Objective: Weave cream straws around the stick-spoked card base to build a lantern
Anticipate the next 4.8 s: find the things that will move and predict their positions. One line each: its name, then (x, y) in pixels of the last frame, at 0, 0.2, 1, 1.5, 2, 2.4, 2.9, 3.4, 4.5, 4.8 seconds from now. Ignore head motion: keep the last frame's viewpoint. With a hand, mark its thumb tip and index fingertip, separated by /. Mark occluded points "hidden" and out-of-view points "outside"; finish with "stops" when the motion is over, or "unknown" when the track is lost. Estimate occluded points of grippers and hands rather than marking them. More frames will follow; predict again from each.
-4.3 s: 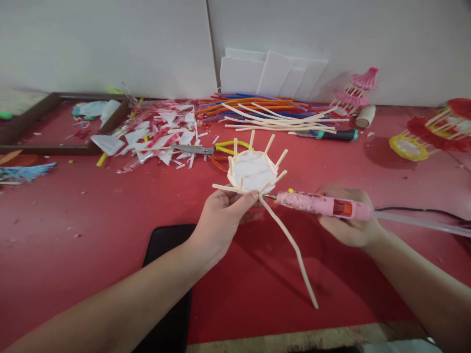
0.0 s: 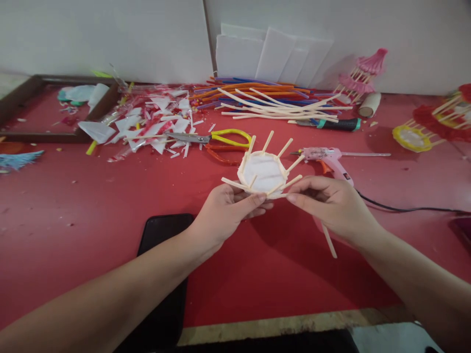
white card lantern base with cream spokes and woven straw: (263, 174) (264, 175) (270, 178) (273, 178) (274, 165) (271, 168) (273, 166) (292, 150) (285, 158) (276, 164)
left hand: (271, 195)/(269, 193) (273, 197)/(272, 193) (275, 202)/(279, 201) (279, 204)/(279, 203) (283, 206)/(277, 178) (281, 201)/(273, 181) (278, 197)/(268, 188) (265, 187)/(263, 179) (288, 199)/(281, 185) (285, 194)/(282, 180)
right hand: (288, 196)/(287, 197) (287, 196)/(286, 195) (291, 196)/(292, 200) (295, 197)/(295, 202) (293, 189)/(302, 199) (287, 191)/(294, 201) (288, 194)/(292, 198) (301, 176)/(310, 187) (300, 181)/(305, 192) (292, 187)/(294, 196)

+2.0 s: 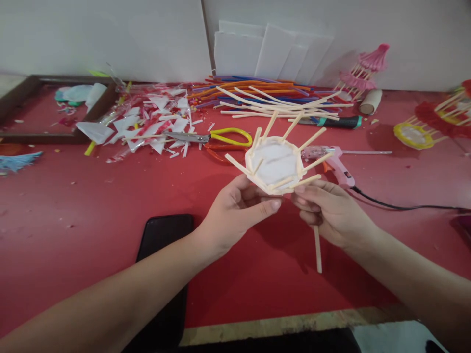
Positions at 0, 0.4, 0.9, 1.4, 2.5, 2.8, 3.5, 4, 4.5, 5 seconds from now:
white card lantern base with cream spokes and woven straw: (274, 165) (271, 168) (274, 166) (292, 149) (285, 158) (277, 163) (274, 160) (277, 166) (274, 166) (273, 169)
left hand: (284, 206)/(277, 178) (282, 201)/(273, 180) (278, 196)/(269, 187) (265, 187)/(263, 178) (289, 198)/(282, 184) (286, 194)/(282, 180) (281, 187)/(279, 179) (286, 194)/(282, 182) stops
right hand: (294, 188)/(302, 198) (287, 191)/(295, 201) (289, 193)/(292, 198) (301, 175)/(311, 186) (300, 180)/(306, 192) (292, 187)/(294, 196) (290, 191)/(292, 191) (294, 193)/(285, 195) (293, 194)/(283, 194) (292, 196)/(284, 197)

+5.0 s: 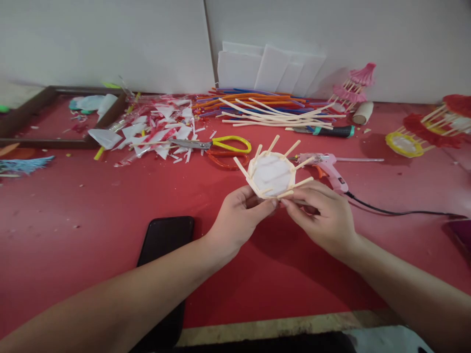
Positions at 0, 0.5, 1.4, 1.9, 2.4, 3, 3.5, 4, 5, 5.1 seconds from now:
left hand: (284, 200)/(280, 187) (274, 192)/(270, 182) (271, 207)/(273, 193) (280, 198)/(279, 188) (274, 197)/(273, 182) (278, 203)/(279, 192) (275, 206)/(279, 187) (277, 208)/(280, 191) (280, 207)/(281, 195) (280, 201)/(279, 189)
right hand: (288, 200)/(280, 201) (287, 203)/(286, 194) (300, 223)/(294, 228) (289, 222)/(281, 230) (278, 220)/(276, 211) (282, 212)/(286, 215) (283, 203)/(292, 209) (281, 202)/(292, 212) (282, 208)/(289, 213) (282, 206)/(282, 208)

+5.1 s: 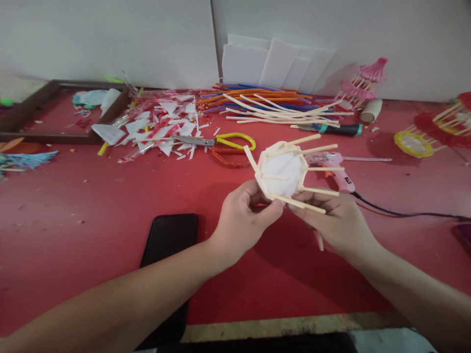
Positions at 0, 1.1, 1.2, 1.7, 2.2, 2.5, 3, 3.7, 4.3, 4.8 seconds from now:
white card lantern base with cream spokes and woven straw: (281, 172) (279, 170) (279, 170) (287, 175) (288, 169) (293, 169) (293, 171) (285, 174) (273, 165) (284, 171)
left hand: (285, 200)/(284, 188) (287, 194)/(284, 190) (287, 193)/(285, 190) (290, 198)/(281, 201) (294, 200)/(290, 193) (298, 210)/(294, 193) (295, 209)/(291, 198) (291, 201)/(279, 188) (278, 190)/(272, 183) (291, 199)/(287, 182)
right hand: (287, 204)/(287, 206) (295, 204)/(287, 200) (296, 204)/(287, 198) (307, 202)/(291, 202) (300, 201)/(295, 199) (302, 206)/(295, 202) (304, 209)/(293, 207) (298, 203)/(291, 204) (333, 172)/(338, 164) (304, 199)/(318, 180)

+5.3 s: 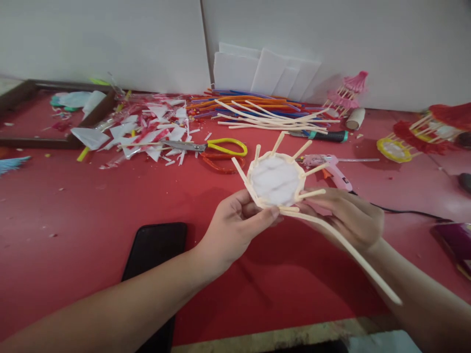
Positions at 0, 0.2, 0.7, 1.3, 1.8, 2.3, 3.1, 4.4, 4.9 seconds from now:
white card lantern base with cream spokes and woven straw: (276, 180) (277, 184) (283, 188) (289, 198) (290, 202) (287, 193) (268, 177) (277, 181) (281, 192)
pink hot glue gun: (327, 164) (327, 164) (327, 164) (327, 164) (327, 164) (327, 164) (327, 164) hidden (376, 213)
left hand: (285, 210)/(281, 195) (281, 211)/(278, 197) (287, 217)/(284, 207) (294, 226)/(288, 222) (294, 226)/(288, 221) (291, 219)/(285, 212) (275, 200)/(270, 195) (270, 204)/(269, 191) (272, 213)/(274, 201)
right hand: (302, 207)/(300, 203) (306, 206)/(302, 204) (308, 204)/(307, 203) (314, 212)/(307, 221) (309, 214)/(309, 219) (308, 208)/(308, 209) (323, 204)/(326, 201) unknown

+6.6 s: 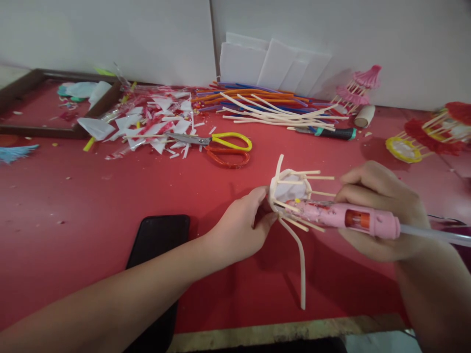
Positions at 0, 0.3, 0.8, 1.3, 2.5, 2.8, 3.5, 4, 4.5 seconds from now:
white card lantern base with cream spokes and woven straw: (290, 192) (289, 192) (290, 192) (289, 194) (265, 164) (268, 164) (264, 167) (269, 174) (282, 183)
pink hot glue gun: (346, 218) (346, 216) (347, 214) (347, 211) (344, 157) (339, 165) (342, 166) (342, 166) hidden
left hand: (277, 214)/(283, 201) (277, 215)/(282, 202) (277, 216)/(282, 205) (277, 217)/(284, 202) (262, 185)/(260, 179) (266, 186)/(263, 181) (265, 186)/(260, 182) (269, 194)/(262, 193) (278, 203)/(271, 201)
right hand: (335, 213)/(340, 214) (335, 211)/(343, 215) (335, 210)/(343, 213) (336, 206)/(346, 213) (336, 165)/(354, 178) (332, 170)/(353, 176) (310, 205)/(302, 195) (306, 209)/(296, 216) (309, 196)/(303, 203)

